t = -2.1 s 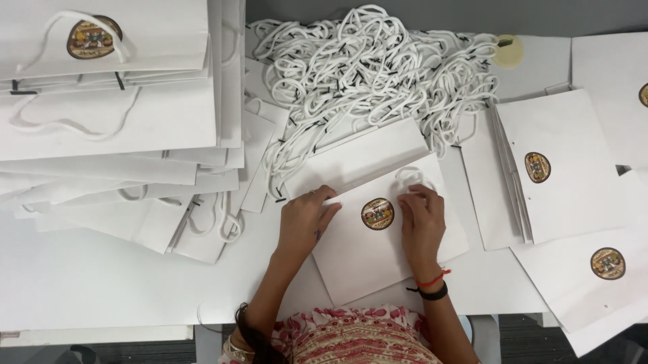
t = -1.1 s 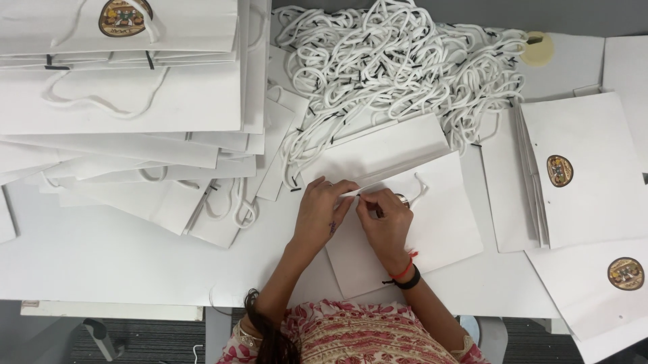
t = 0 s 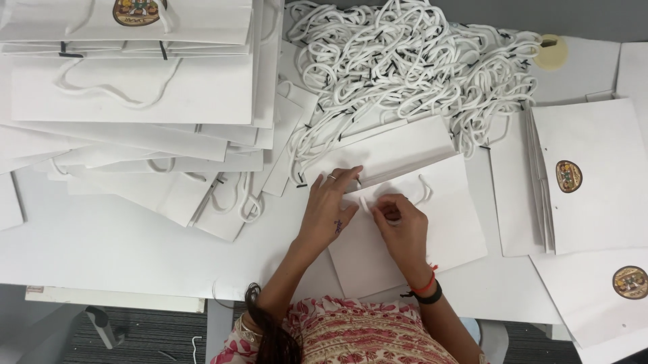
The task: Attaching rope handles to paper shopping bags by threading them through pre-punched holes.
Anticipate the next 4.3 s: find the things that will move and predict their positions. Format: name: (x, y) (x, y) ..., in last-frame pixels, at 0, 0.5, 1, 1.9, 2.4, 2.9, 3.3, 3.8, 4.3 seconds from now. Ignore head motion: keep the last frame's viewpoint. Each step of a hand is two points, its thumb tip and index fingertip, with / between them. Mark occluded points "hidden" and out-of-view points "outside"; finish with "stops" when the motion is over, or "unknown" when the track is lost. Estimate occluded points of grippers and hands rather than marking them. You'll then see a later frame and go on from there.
white paper bag with round logo: (398, 210) (393, 197) (385, 189) (364, 193) (358, 198) (364, 193) (355, 198) (360, 196) (360, 195)
white rope handle with black tips: (400, 204) (377, 259) (372, 253) (372, 253) hidden hidden hidden hidden hidden
white rope handle with black tips: hidden hidden hidden (318, 152) (290, 198) (283, 204) (408, 167) (408, 186) (426, 173)
small bunch of white ropes: hidden hidden (305, 141) (310, 147) (306, 159) (311, 155) stops
left hand: (354, 206)/(360, 170) (345, 207)/(367, 177) (364, 207)/(364, 206) (360, 212)/(360, 194) (361, 222)/(365, 195) (368, 220)/(363, 216) (376, 215)/(369, 215) (385, 215)/(376, 208) (380, 215)/(386, 209)
right hand: (375, 207)/(381, 200) (357, 275)/(367, 275) (422, 187)/(423, 179) (343, 137)/(336, 133) (337, 166)/(329, 158) (297, 205)/(287, 210) (423, 170)/(427, 162) (403, 187)/(393, 184) (405, 204)/(391, 197)

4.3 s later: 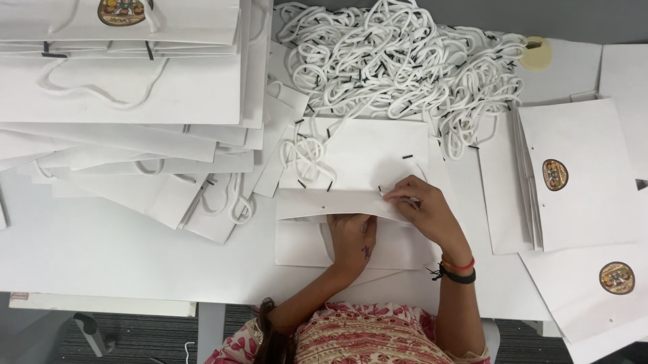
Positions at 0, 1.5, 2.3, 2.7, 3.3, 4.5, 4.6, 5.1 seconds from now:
white rope handle with black tips: (419, 172) (422, 174) (427, 175) (428, 176) (405, 189) (393, 188) stops
left hand: (374, 214)/(379, 208) (384, 215)/(383, 210) (387, 214)/(386, 208) (385, 217)/(384, 212) (379, 225)/(375, 220) (317, 208)/(317, 207) (316, 208)/(316, 206) (318, 204)/(317, 202)
right hand: (399, 203)/(384, 197) (399, 205)/(390, 197) (396, 209)/(391, 204) (392, 210)/(385, 201) (412, 165)/(411, 155) (402, 169)/(401, 166) (400, 167)/(401, 166) (396, 169)/(394, 162)

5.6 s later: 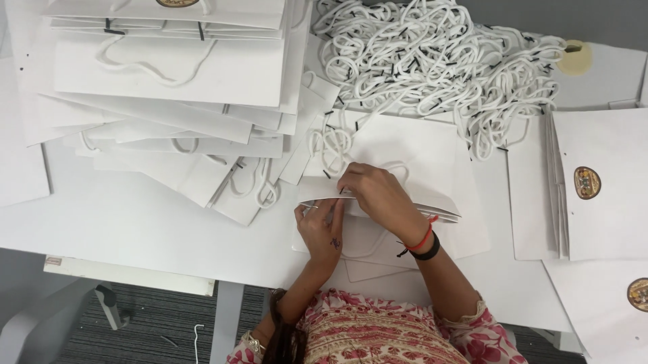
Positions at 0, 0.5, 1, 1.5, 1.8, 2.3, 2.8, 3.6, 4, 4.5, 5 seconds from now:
white paper bag with round logo: (385, 197) (385, 196) (385, 199) (383, 194) (386, 197) (384, 195) (416, 224) (290, 75) (137, 1) stops
white paper bag with round logo: (373, 272) (373, 272) (373, 272) (373, 272) (373, 272) (373, 272) (373, 272) (373, 272) (376, 212) (405, 205) (391, 195)
white rope handle with black tips: (395, 165) (390, 164) (389, 167) (349, 182) (388, 166) (388, 166) (388, 166) hidden hidden hidden hidden
left hand: (340, 199)/(340, 195) (344, 201)/(339, 198) (347, 202)/(339, 202) (360, 214)/(348, 213) (358, 219)/(348, 216) (356, 215)/(351, 216) (365, 204)/(363, 203) (354, 217)/(354, 208) (363, 207)/(361, 190) (390, 213)/(386, 183) (401, 221)/(404, 202)
right hand: (349, 189)/(343, 189) (359, 195)/(339, 189) (353, 196)/(344, 194) (358, 172)/(345, 161) (341, 166)/(331, 156) (457, 159)/(461, 148) (482, 225)/(477, 209) (473, 67)/(453, 37) (374, 54)/(369, 27) (484, 210)/(482, 199) (430, 203)/(439, 198)

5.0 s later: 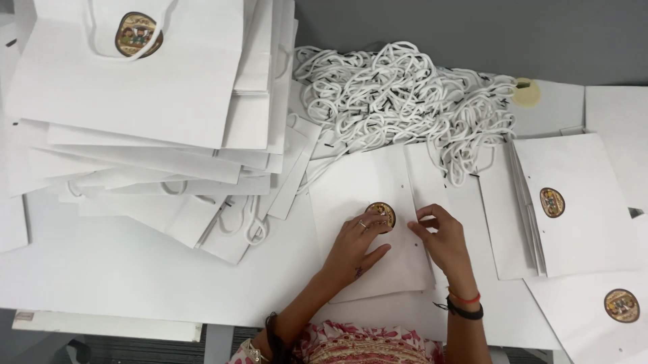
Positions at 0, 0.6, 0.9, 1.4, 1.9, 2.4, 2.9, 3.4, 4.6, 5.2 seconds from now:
white paper bag with round logo: (373, 222) (396, 241) (389, 248) (373, 238) (379, 227) stops
white rope handle with black tips: hidden (325, 173) (325, 173) (337, 162) (387, 195) (377, 201) (362, 217) (386, 226) (357, 266) (355, 263)
left hand: (385, 246)/(385, 228) (291, 187)/(303, 183) (305, 196)/(304, 176) (333, 163)/(330, 161) (370, 199)/(374, 191) (311, 191)/(317, 185) (316, 195)/(314, 190) (349, 209)/(343, 209) (350, 209)/(354, 205) (354, 191)/(353, 192)
right hand: (410, 225)/(417, 220) (422, 233)/(419, 226) (402, 226)/(398, 223) (380, 214)/(383, 208) (398, 197)/(390, 188) (440, 217)/(435, 213) (407, 229)/(410, 219) (429, 226)/(428, 220) (360, 215)/(362, 214) (355, 212)/(358, 215)

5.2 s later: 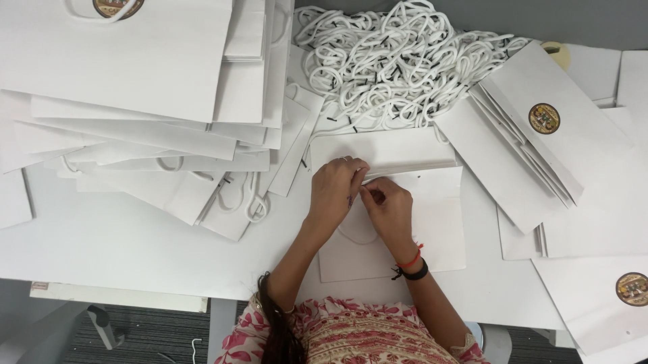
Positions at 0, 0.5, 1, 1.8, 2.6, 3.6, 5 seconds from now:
white rope handle with black tips: (359, 242) (361, 243) (371, 241) (384, 230) (418, 198) stops
white rope handle with black tips: hidden hidden hidden hidden hidden (428, 125) (423, 176)
left hand: (362, 167)/(361, 168) (364, 174)/(361, 181) (357, 177)/(360, 179) (410, 178)/(423, 176) (394, 198)/(412, 176) (424, 216)/(415, 216) (420, 220)/(421, 213)
right hand: (362, 189)/(365, 192) (362, 191)/(365, 189) (405, 195)/(403, 189) (430, 189)/(431, 186) (450, 191)/(448, 188) (429, 125)/(427, 115) (429, 178)/(421, 167)

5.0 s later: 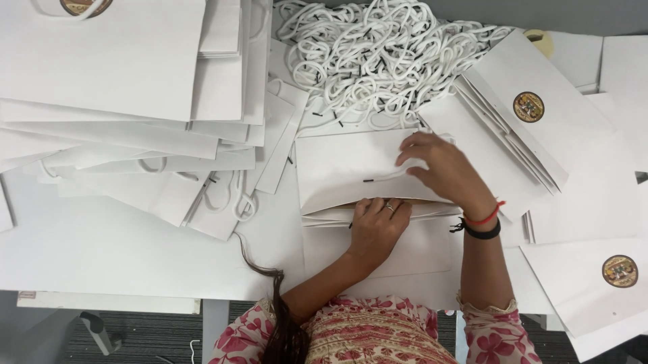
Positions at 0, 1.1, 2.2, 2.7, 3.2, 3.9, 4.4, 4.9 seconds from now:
white paper bag with round logo: (377, 205) (375, 204) (375, 202) (379, 202) (373, 203) (364, 206) stops
white rope handle with black tips: (407, 168) (449, 151) (450, 149) (430, 183) (426, 180) (405, 177) (340, 202) (340, 201)
left hand: (405, 212)/(406, 205) (405, 212)/(411, 202) (404, 211)/(414, 196) (408, 213)/(410, 205) (363, 223)/(367, 205) (340, 208)/(334, 206) (334, 214)/(330, 212) (337, 211)/(330, 206)
right hand: (413, 169)/(404, 159) (423, 187)/(419, 185) (417, 192)/(416, 192) (422, 142)/(422, 134) (423, 140)/(424, 139) (388, 156)/(389, 152) (342, 200)/(339, 202) (343, 197)/(339, 200)

